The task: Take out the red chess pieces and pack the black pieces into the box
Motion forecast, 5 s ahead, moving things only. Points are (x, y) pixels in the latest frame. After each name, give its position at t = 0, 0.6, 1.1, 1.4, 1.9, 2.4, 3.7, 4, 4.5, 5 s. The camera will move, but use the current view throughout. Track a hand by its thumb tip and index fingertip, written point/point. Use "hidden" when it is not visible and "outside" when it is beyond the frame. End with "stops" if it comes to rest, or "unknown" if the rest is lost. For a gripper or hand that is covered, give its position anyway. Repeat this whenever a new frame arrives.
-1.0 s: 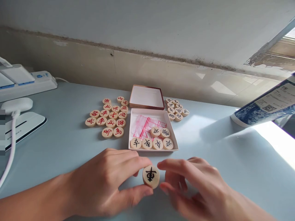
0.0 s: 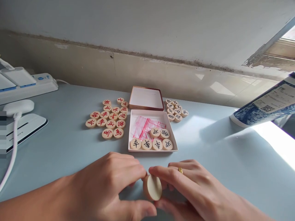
black chariot (車) chess piece: (153, 187) (153, 176) (148, 174) (147, 169) (150, 174) (151, 180) (136, 134) stops
left hand: (159, 201)/(139, 193) (149, 181)/(153, 177) (141, 175)/(149, 167) (143, 171)/(147, 167) (146, 175)/(147, 171) (142, 177)/(155, 176) (133, 142)/(138, 137) (138, 151)/(143, 138) (135, 150)/(144, 142) (134, 150)/(144, 140)
right hand: (160, 196)/(151, 177) (159, 174)/(163, 192) (161, 182)/(149, 173) (157, 176)/(148, 173) (158, 168)/(157, 181) (155, 171)/(161, 186) (162, 166)/(153, 157) (156, 163)/(150, 140) stops

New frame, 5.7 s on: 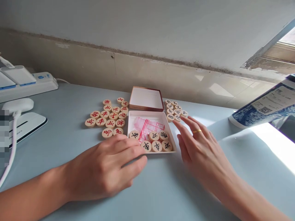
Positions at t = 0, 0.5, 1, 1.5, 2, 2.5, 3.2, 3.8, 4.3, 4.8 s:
black cannon (炮) chess piece: (177, 118) (177, 118) (173, 131) (164, 155) (158, 174) (152, 181) (150, 175) (148, 175) (148, 173) (151, 174)
left hand: (133, 162)/(143, 162) (134, 167)/(139, 170) (133, 166)/(139, 169) (137, 169)/(139, 171) (136, 186)/(134, 191) (147, 185)/(138, 185) (139, 173)/(146, 178) (148, 179)/(149, 171) (143, 174)/(149, 171) (143, 177)/(150, 176)
right hand: (180, 137)/(172, 122) (177, 134)/(171, 120) (183, 137)/(173, 131) (169, 160)/(162, 153) (162, 180)/(158, 178) (158, 188)/(156, 192) (160, 179)/(153, 175) (159, 179)/(150, 180) (156, 174)/(154, 173) (157, 175)/(154, 178)

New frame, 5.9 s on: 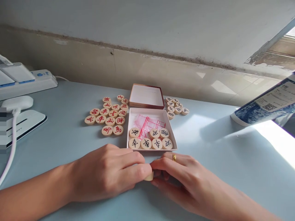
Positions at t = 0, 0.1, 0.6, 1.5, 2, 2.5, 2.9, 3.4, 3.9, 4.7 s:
black cannon (炮) chess piece: (149, 176) (149, 176) (149, 175) (148, 173) (152, 172) (151, 169) (152, 170) (151, 173) (152, 173) (151, 170)
left hand: (140, 169)/(146, 175) (139, 169)/(146, 175) (141, 172)/(148, 173) (141, 171)/(147, 169) (148, 181)/(153, 170) (143, 173)/(155, 175) (147, 177)/(149, 166) (145, 176)/(147, 176) (148, 180)/(152, 176) (141, 173)/(148, 177)
right hand: (157, 176)/(152, 176) (157, 176)/(152, 176) (157, 175)/(153, 177) (156, 175)/(153, 172) (155, 178)/(161, 180) (160, 167)/(157, 173) (161, 174)/(157, 177) (161, 174)/(154, 172) (162, 173)/(158, 179) (160, 178)/(154, 179)

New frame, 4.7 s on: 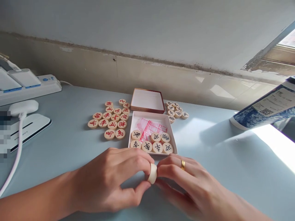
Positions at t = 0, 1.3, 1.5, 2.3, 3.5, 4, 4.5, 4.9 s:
black cannon (炮) chess piece: (152, 173) (149, 172) (148, 171) (151, 171) (150, 174) (152, 176) (154, 179) (153, 173)
left hand: (143, 176)/(149, 179) (139, 174)/(151, 170) (138, 172)/(151, 169) (147, 173)/(157, 163) (144, 174)/(158, 173) (146, 177)/(156, 177) (151, 182)/(157, 175) (151, 181)/(160, 164)
right hand: (161, 181)/(155, 182) (162, 177)/(152, 178) (161, 179)/(152, 178) (160, 178)/(155, 178) (160, 179)/(152, 175) (161, 178)/(156, 177) (167, 172)/(157, 168) (164, 179)/(157, 174)

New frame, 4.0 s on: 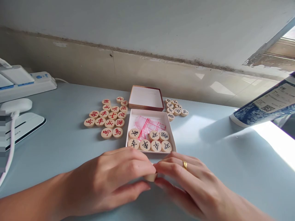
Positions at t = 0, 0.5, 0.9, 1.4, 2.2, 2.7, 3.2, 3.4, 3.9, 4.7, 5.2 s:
black cannon (炮) chess piece: (150, 176) (153, 179) (152, 174) (154, 168) (169, 128) (166, 133) (164, 137) (164, 138) (165, 139) (165, 136) (165, 135)
white cardboard box: (150, 132) (150, 132) (150, 132) (150, 132) (155, 141) (158, 144) (157, 144) (157, 145) (158, 145) (156, 141) (152, 142)
left hand: (144, 177)/(155, 178) (149, 183)/(155, 175) (149, 182)/(158, 164) (146, 175)/(158, 159) (136, 160)/(142, 165) (137, 164)/(145, 169) (138, 167)/(143, 169) (138, 168)/(142, 169) (138, 166)/(142, 169) (136, 163)/(142, 167) (136, 163)/(142, 167)
right hand: (159, 178)/(154, 177) (166, 172)/(155, 168) (162, 179)/(156, 174) (166, 175)/(156, 173) (174, 134)/(168, 129) (171, 135)/(165, 134) (169, 140)/(162, 139) (168, 141)/(163, 141) (169, 140)/(164, 143) (170, 141)/(165, 144) (182, 132)/(175, 122)

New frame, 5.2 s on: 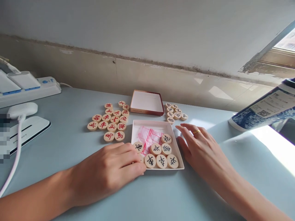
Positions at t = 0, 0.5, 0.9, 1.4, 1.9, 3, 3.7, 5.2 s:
black cannon (炮) chess piece: (166, 139) (166, 139) (161, 139) (156, 138) (158, 139) hidden (168, 148) (168, 148)
black soldier (卒) chess piece: (156, 149) (156, 149) (156, 149) (149, 149) stops
round black-character chess piece: (166, 149) (166, 149) (162, 149) (158, 147) stops
round black-character chess piece: (171, 120) (171, 120) (171, 120) (171, 120) (171, 120) (171, 120) (169, 119) (151, 191)
left hand: (138, 166)/(144, 170) (139, 164)/(148, 157) (139, 167)/(148, 157) (143, 166)/(151, 154) (142, 166)/(152, 154) (139, 166)/(143, 164) (138, 163)/(136, 169) (151, 191)/(134, 204)
right hand: (182, 136)/(175, 126) (184, 138)/(169, 135) (181, 154)/(158, 147) (169, 162)/(151, 150) (166, 157)/(156, 141) (174, 152)/(158, 151) (180, 133)/(169, 123) (162, 209)/(149, 205)

